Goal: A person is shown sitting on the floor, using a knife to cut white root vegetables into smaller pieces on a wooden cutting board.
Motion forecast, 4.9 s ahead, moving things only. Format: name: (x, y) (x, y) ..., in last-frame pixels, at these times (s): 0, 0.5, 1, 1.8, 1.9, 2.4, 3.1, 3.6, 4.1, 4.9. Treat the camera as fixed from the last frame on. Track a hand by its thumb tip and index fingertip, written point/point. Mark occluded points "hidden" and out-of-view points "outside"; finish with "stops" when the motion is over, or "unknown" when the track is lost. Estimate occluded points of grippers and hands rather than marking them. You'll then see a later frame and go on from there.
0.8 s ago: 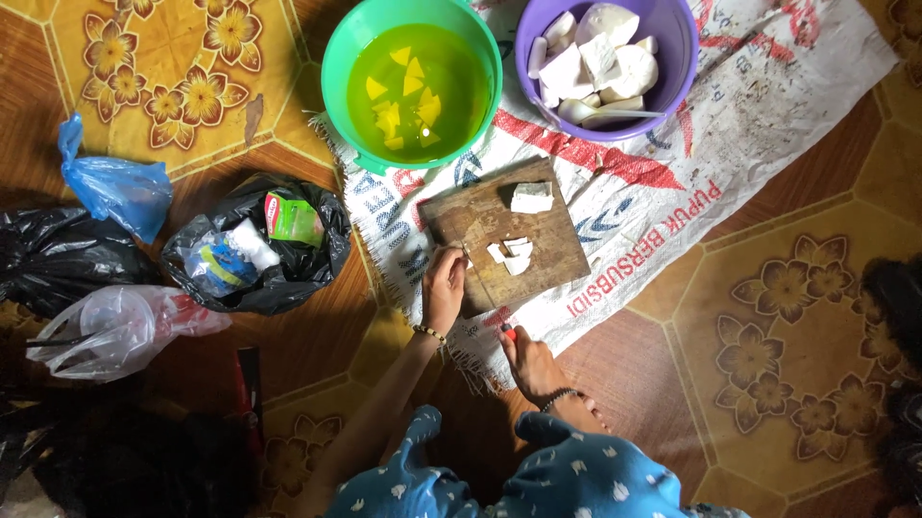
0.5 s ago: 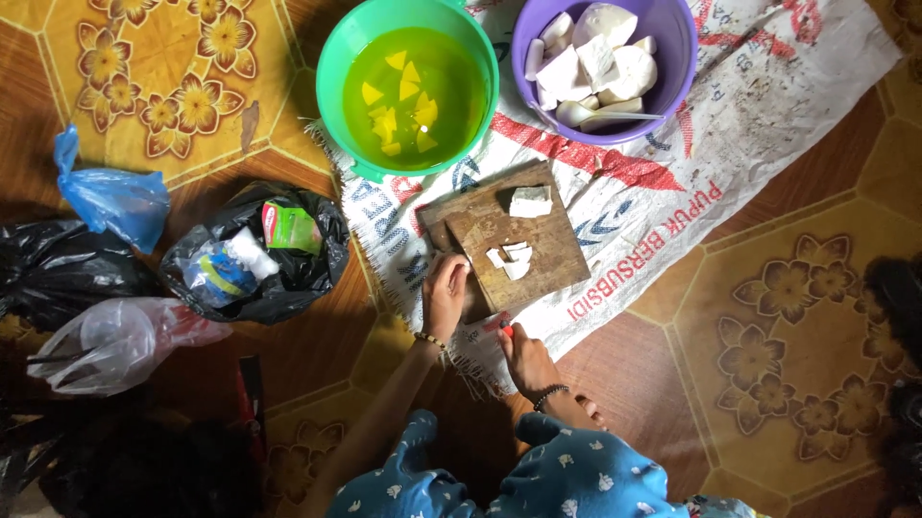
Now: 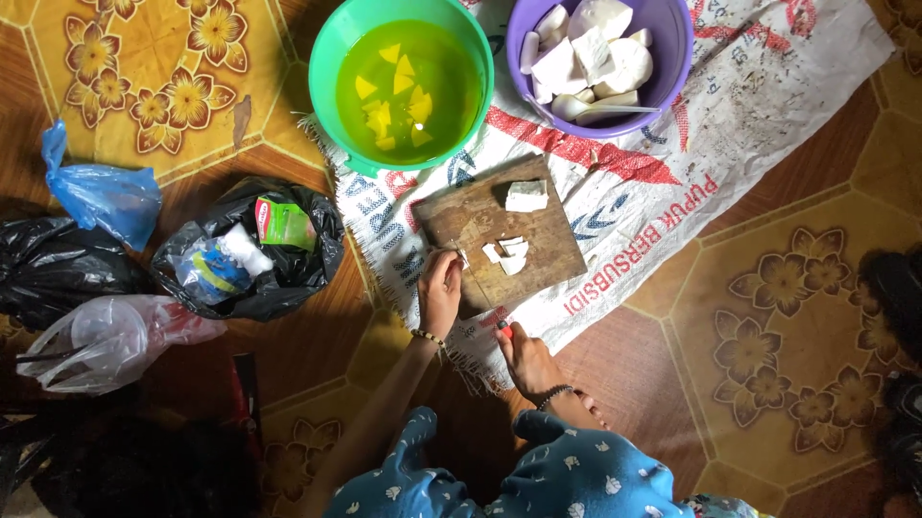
knife with red handle: (477, 281) (470, 272) (471, 274) (467, 274) (466, 273) (463, 268) (459, 264) (470, 256) (484, 257) (472, 266)
right hand: (495, 333)/(505, 342) (484, 318)/(490, 327) (493, 321)/(503, 331) (484, 320)/(494, 327) (481, 319)/(494, 321) (479, 310)/(492, 319) (478, 307)/(490, 315) (488, 301)/(493, 322) (495, 310)/(504, 322) (488, 315)/(501, 325)

